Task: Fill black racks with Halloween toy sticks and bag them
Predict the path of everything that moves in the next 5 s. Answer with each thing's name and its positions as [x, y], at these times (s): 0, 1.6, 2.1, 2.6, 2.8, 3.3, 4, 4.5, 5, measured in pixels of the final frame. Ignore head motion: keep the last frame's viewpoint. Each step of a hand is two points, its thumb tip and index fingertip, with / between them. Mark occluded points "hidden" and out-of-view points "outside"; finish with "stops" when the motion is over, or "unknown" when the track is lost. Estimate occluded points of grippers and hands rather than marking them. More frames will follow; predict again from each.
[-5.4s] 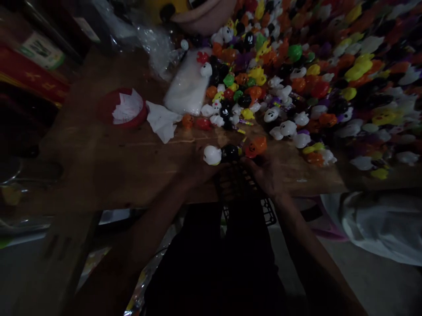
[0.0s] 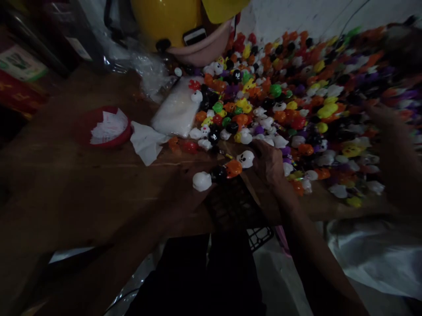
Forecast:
black plastic grid rack: [236, 210] [234, 206] [230, 206] [231, 214] [231, 213] [226, 208] [243, 210] [244, 208] [237, 211]
white ghost toy stick with purple collar: hidden [260, 207] [235, 201] [216, 214] [218, 202] [228, 204] [221, 196] [211, 198] [211, 198]
left hand: [214, 182]/[210, 174] [205, 189]/[207, 184] [207, 188]/[206, 181] [207, 188]/[206, 185] [208, 187]/[206, 183] [208, 187]/[206, 181] [204, 194]/[206, 183] [217, 199]/[209, 186] unknown
right hand: [247, 149]/[243, 146] [240, 199]/[243, 192] [218, 203]/[223, 201] [231, 206]/[221, 201] [232, 200]/[229, 198] [225, 201]/[222, 201] [212, 198]/[214, 199] [267, 181]/[260, 176] [286, 159]/[284, 160]

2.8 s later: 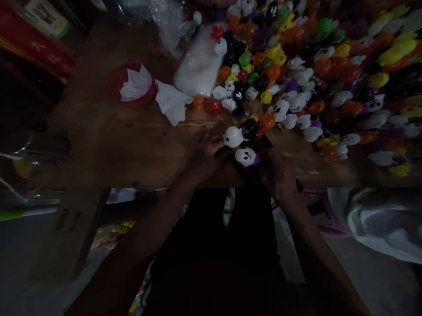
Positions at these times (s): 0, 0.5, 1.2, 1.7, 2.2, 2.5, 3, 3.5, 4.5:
black plastic grid rack: [255, 175] [250, 170] [269, 170] [268, 171] [261, 173] [256, 174] [253, 174] [288, 173] [268, 170]
white ghost toy stick with purple collar: [247, 157] [262, 153] [251, 151] [241, 152] [241, 152] [241, 152] [241, 152] hidden hidden
white figure toy stick: hidden hidden hidden hidden hidden [294, 133] [270, 141] [260, 143] [242, 146]
left hand: [232, 149]/[229, 147] [232, 150]/[230, 145] [229, 155]/[231, 146] [241, 161]/[233, 149] unknown
right hand: [257, 161]/[255, 159] [252, 158]/[249, 159] [237, 159]/[239, 160] [299, 141]/[291, 137] [322, 122]/[319, 123] [267, 154]/[267, 150] [251, 153]/[249, 152] unknown

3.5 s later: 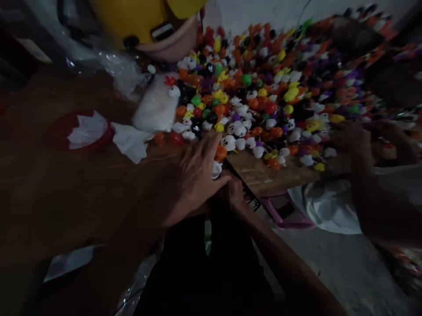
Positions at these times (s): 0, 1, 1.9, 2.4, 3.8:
black plastic grid rack: [241, 189] [229, 188] [221, 186] [228, 192] [225, 187]
white figure toy stick: [217, 167] [203, 174] stops
left hand: [223, 174]/[218, 135] [213, 170]/[208, 144] [208, 162]/[208, 141] [214, 156]/[211, 131] [205, 164]/[207, 141]

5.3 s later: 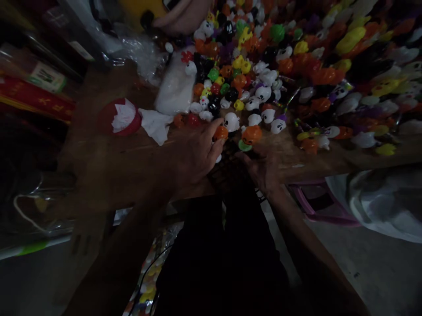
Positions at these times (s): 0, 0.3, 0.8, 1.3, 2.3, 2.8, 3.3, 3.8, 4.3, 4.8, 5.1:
black plastic grid rack: [233, 174] [227, 177] [233, 180] [237, 176] [227, 173] stops
orange pumpkin toy stick with green collar: hidden [239, 142] [229, 146] [217, 150] stops
orange pumpkin toy stick: hidden hidden hidden hidden [253, 151] [244, 150] [262, 141] [253, 139] [252, 135] [241, 134] [252, 134]
left hand: [219, 138]/[222, 118] [220, 137]/[225, 116] [236, 148]/[229, 117] [232, 144]/[229, 113] [218, 147]/[220, 112] [233, 132]/[234, 102] [224, 125]/[233, 120] [227, 119]/[229, 117] [228, 120]/[230, 120] stops

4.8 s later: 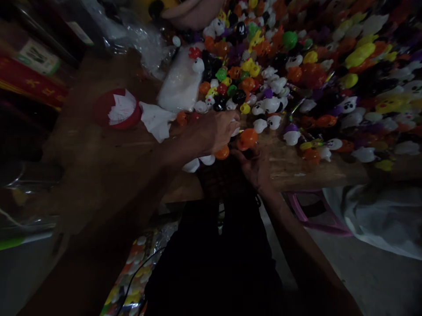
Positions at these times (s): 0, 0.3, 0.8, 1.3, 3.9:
black plastic grid rack: [225, 180] [225, 180] [225, 180] [225, 180] [237, 186]
orange pumpkin toy stick: [248, 139] [259, 140] [255, 138] [263, 138] [244, 140]
left hand: [235, 124]/[238, 126] [236, 124]/[237, 126] [234, 123]/[237, 124] [236, 122]/[236, 128] [240, 195]/[242, 176]

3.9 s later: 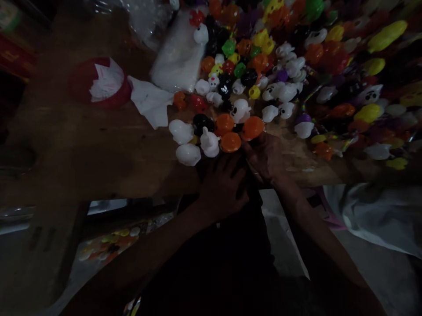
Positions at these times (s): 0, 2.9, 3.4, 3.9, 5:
orange pumpkin toy stick: [253, 128] hidden [236, 146] [237, 142] [246, 135]

